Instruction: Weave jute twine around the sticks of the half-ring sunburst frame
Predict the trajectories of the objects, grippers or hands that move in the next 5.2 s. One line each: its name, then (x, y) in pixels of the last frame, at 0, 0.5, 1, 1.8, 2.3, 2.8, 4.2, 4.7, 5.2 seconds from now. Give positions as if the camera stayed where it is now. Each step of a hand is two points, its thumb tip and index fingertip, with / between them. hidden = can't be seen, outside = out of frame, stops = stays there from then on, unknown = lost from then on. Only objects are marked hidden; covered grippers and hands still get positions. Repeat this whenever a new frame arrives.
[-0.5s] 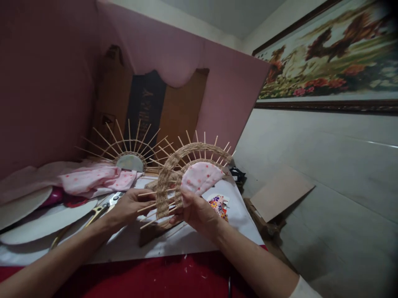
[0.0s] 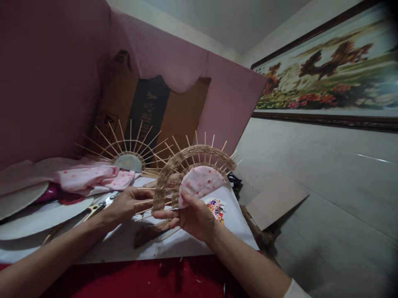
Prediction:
jute twine: (152, 190) (155, 193) (155, 193) (157, 190) (160, 202) (159, 200) (156, 195) (158, 198) (147, 191)
left hand: (159, 201)/(158, 205) (158, 201)/(158, 204) (159, 197)/(154, 205) (158, 195)/(153, 202) (159, 207)/(161, 206) (157, 201)/(158, 203) (154, 196)/(154, 199) (158, 198)/(157, 204) (153, 189)/(138, 199)
right hand: (182, 191)/(171, 199) (178, 196)/(172, 193) (179, 199)/(171, 193) (182, 198)/(178, 193) (183, 194)/(178, 191) (181, 199)/(176, 196) (180, 202)/(176, 199) stops

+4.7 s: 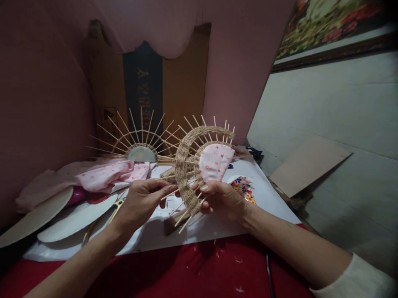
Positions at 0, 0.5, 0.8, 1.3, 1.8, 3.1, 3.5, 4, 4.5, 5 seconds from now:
half-ring sunburst frame with woven jute and pink dotted fabric: (202, 163) (201, 163) (197, 167) (195, 168) (191, 169) (188, 175) (187, 174) (190, 167) (183, 173) (185, 178)
jute twine: (175, 187) (162, 182) (161, 183) (169, 183) (162, 181) (158, 182) (157, 177) (156, 170) (151, 170) (143, 165)
left hand: (175, 187)/(175, 192) (167, 178)/(154, 191) (162, 175)/(150, 189) (170, 183)/(168, 186) (162, 183)/(159, 184) (161, 179)/(150, 190) unknown
right hand: (203, 190)/(194, 189) (202, 190)/(194, 187) (199, 194)/(192, 192) (197, 197)/(190, 195) (196, 202)/(192, 199) (206, 207)/(195, 211) (205, 206)/(194, 205) (199, 200)/(192, 198) (200, 207)/(193, 204) (206, 208)/(197, 210)

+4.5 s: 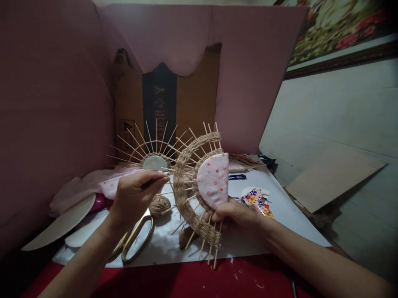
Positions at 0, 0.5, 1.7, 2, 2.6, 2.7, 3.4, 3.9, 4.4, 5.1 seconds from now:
half-ring sunburst frame with woven jute and pink dotted fabric: (198, 183) (201, 188) (196, 190) (197, 188) (196, 190) (195, 192) (197, 198) (199, 203) (198, 209) (197, 202)
jute twine: (169, 180) (162, 175) (160, 176) (167, 179) (171, 183) (168, 181) (157, 177) (164, 178) (152, 177) (160, 178)
left hand: (167, 179)/(169, 177) (160, 173)/(156, 172) (158, 173)/(159, 181) (166, 177)/(167, 181) (172, 187)/(175, 186) (170, 185)/(174, 184) (156, 176)/(153, 174) (167, 178)/(164, 183) (150, 175)/(148, 178) (156, 183)/(159, 177)
right hand: (217, 220)/(210, 216) (224, 221)/(214, 222) (222, 227)/(211, 225) (220, 222)/(212, 221) (221, 226)/(212, 226) (222, 228)/(213, 228) unknown

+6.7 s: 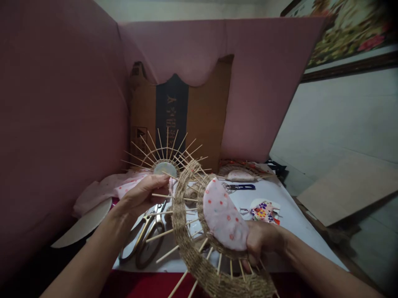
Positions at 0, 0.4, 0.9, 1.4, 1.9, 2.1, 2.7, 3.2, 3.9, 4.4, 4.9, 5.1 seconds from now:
half-ring sunburst frame with woven jute and pink dotted fabric: (208, 225) (206, 231) (206, 226) (206, 226) (205, 232) (205, 233) (204, 237) (203, 235) (203, 236) (202, 236) (200, 240) (199, 236)
jute twine: (171, 178) (165, 181) (184, 191) (177, 180) (173, 171) (169, 170) (170, 170) (166, 172) (169, 165) (183, 169) (184, 160) (182, 162)
left hand: (173, 179)/(165, 189) (167, 175)/(163, 184) (184, 189)/(182, 191) (177, 180)/(175, 184) (172, 168)/(167, 168) (172, 167)/(164, 166) (175, 174)/(168, 176) (169, 171)/(159, 177) (174, 159)/(166, 170) (184, 168)/(179, 168) (184, 166)/(177, 164) (183, 166)/(175, 166)
right hand: (247, 262)/(238, 261) (244, 264)/(239, 258) (240, 257)/(232, 251) (242, 257)/(235, 252) (246, 269)/(240, 259) (246, 272)/(239, 260) (251, 284)/(239, 273) (250, 280)/(237, 271) (247, 280)/(240, 270) (246, 277)/(240, 267) (260, 297)/(245, 272) (254, 288)/(240, 266)

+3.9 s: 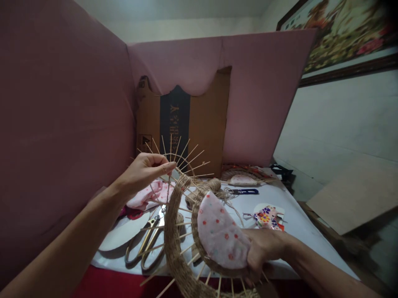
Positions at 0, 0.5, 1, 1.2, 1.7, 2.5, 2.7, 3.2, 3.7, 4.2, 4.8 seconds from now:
half-ring sunburst frame with woven jute and pink dotted fabric: (206, 240) (205, 240) (203, 243) (202, 240) (201, 234) (204, 232) stops
jute twine: (173, 171) (186, 174) (186, 166) (184, 168) (178, 170) (174, 167) (175, 168) (181, 176) (174, 175) (167, 171) (170, 181)
left hand: (177, 164)/(170, 175) (187, 173)/(182, 173) (186, 171)/(180, 170) (186, 171)/(178, 171) (178, 169)/(177, 174) (172, 168)/(174, 168) (175, 168)/(174, 172) (181, 179)/(185, 179) (170, 179)/(175, 177) (155, 169)/(165, 172) (164, 187)/(170, 184)
right hand: (250, 284)/(243, 275) (249, 281)/(243, 272) outside/(248, 277) (257, 292)/(242, 271) (247, 282)/(236, 260) (242, 271)/(238, 264) (241, 267)/(237, 264) (243, 271)/(236, 262) (241, 268)/(236, 262) (243, 267)/(237, 261) (244, 266)/(235, 259)

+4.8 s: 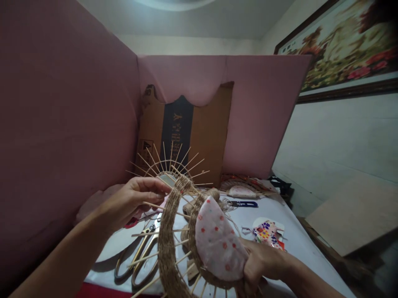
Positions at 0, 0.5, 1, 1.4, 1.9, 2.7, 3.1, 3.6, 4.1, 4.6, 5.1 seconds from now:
half-ring sunburst frame with woven jute and pink dotted fabric: (200, 246) (200, 244) (202, 242) (202, 242) (204, 242) (207, 238) (206, 237) (204, 233) (208, 229) (210, 229) (211, 226)
jute twine: (170, 190) (168, 188) (171, 196) (166, 196) (164, 204) (167, 213) (164, 211) (169, 211) (165, 215) (166, 222) (169, 223)
left hand: (164, 196)/(170, 193) (163, 192)/(170, 190) (168, 203)/(168, 207) (161, 203)/(168, 200) (161, 206)/(160, 206) (165, 222)/(167, 214) (153, 217)/(164, 212) (161, 222)/(174, 218) (154, 233)/(171, 219) (156, 232)/(163, 223) (160, 237)/(169, 228)
right hand: (244, 290)/(234, 280) (241, 286)/(234, 284) (240, 285)/(234, 281) (242, 286)/(233, 282) (245, 288)/(237, 283) (246, 282)/(237, 275) (245, 277)/(233, 271) (241, 276)/(230, 270) (243, 270)/(231, 264) (246, 274)/(234, 267) (244, 268)/(232, 260)

